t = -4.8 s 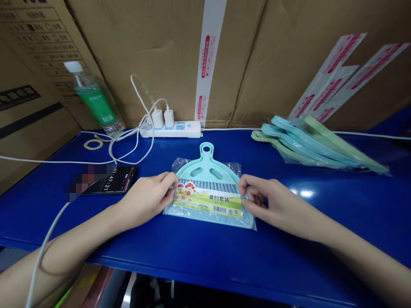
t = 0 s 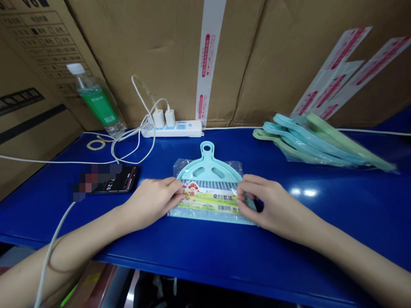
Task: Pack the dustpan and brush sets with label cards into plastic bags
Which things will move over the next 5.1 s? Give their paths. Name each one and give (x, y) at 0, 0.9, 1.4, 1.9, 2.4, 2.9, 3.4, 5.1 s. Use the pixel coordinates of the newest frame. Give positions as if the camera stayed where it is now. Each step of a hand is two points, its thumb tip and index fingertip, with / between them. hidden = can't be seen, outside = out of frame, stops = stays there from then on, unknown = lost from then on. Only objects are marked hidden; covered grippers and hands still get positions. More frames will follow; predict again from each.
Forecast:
bagged light blue dustpan and brush set: (208, 190) (209, 190) (209, 190) (209, 190) (209, 189) (209, 190) (211, 188) (186, 158)
left hand: (183, 192)/(174, 199) (179, 198)/(203, 201) (171, 194)/(190, 199) (165, 189)/(174, 200) (182, 203)/(189, 200) (184, 201)/(187, 200) (183, 192)/(177, 199) (177, 181)/(186, 182)
right hand: (241, 197)/(247, 208) (245, 198)/(213, 198) (249, 198)/(225, 207) (257, 198)/(248, 211) (243, 207)/(234, 210) (235, 209)/(230, 211) (242, 191)/(231, 163) (326, 116)/(308, 123)

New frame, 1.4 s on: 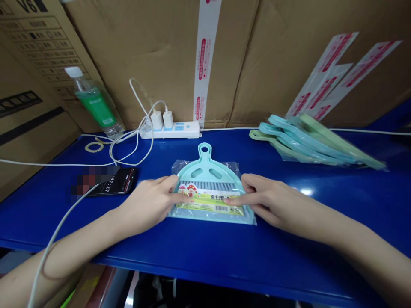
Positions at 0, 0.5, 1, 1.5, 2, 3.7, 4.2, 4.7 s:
bagged light blue dustpan and brush set: (206, 190) (206, 190) (206, 189) (206, 190) (208, 188) (183, 159) stops
stack of bagged blue and green dustpans: (313, 141) (313, 141) (313, 141) (313, 141) (313, 141) (305, 141) (296, 149) (285, 157)
left hand: (169, 195)/(188, 199) (163, 190)/(172, 200) (179, 203)/(187, 200) (182, 201)/(185, 201) (181, 192)/(174, 200) (175, 182)/(183, 183) (171, 180)/(185, 181) (174, 180)/(185, 179)
right hand: (245, 198)/(222, 207) (253, 197)/(245, 210) (239, 205)/(230, 209) (232, 208)/(227, 211) (238, 190)/(228, 164) (317, 117)/(301, 123) unknown

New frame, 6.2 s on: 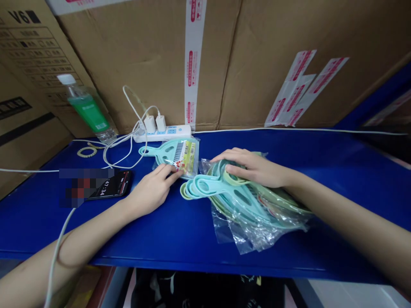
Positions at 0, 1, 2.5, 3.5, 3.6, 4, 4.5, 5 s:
left hand: (167, 180)/(182, 173) (169, 182)/(176, 179) (166, 191)/(164, 194) stops
right hand: (220, 169)/(207, 166) (240, 157)/(232, 154) (246, 149)/(249, 159) stops

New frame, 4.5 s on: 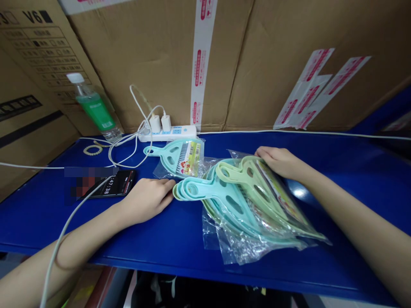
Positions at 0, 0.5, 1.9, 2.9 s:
stack of bagged blue and green dustpans: (250, 203) (250, 203) (250, 203) (261, 180)
left hand: (170, 191)/(168, 196) (170, 191)/(168, 196) (170, 192)/(168, 195) (179, 195)/(178, 199)
right hand: (255, 152)/(258, 163) (255, 151)/(258, 162) (252, 149)/(246, 152) (236, 198)/(216, 160)

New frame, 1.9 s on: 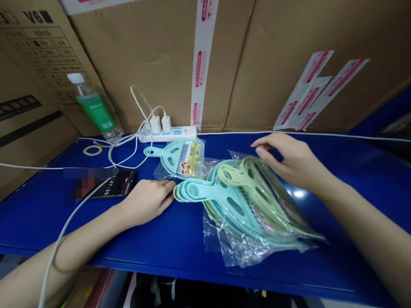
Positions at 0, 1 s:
stack of bagged blue and green dustpans: (250, 204) (261, 181)
left hand: (170, 193)/(168, 197) (180, 197)/(179, 200)
right hand: (253, 151)/(246, 153) (237, 199)/(217, 161)

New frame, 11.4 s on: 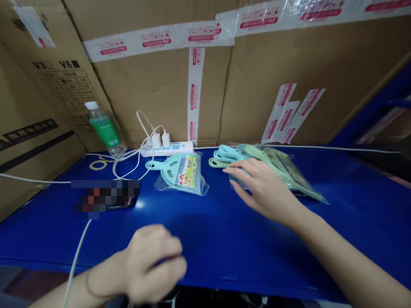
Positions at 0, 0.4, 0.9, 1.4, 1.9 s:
bagged light blue dustpan and brush set: (180, 172) (180, 171) (186, 187) (190, 197) (190, 197)
right hand: (232, 178)/(223, 173) (226, 177)/(210, 166) (234, 166)/(215, 159) (216, 185)/(213, 188) (211, 199)/(215, 202)

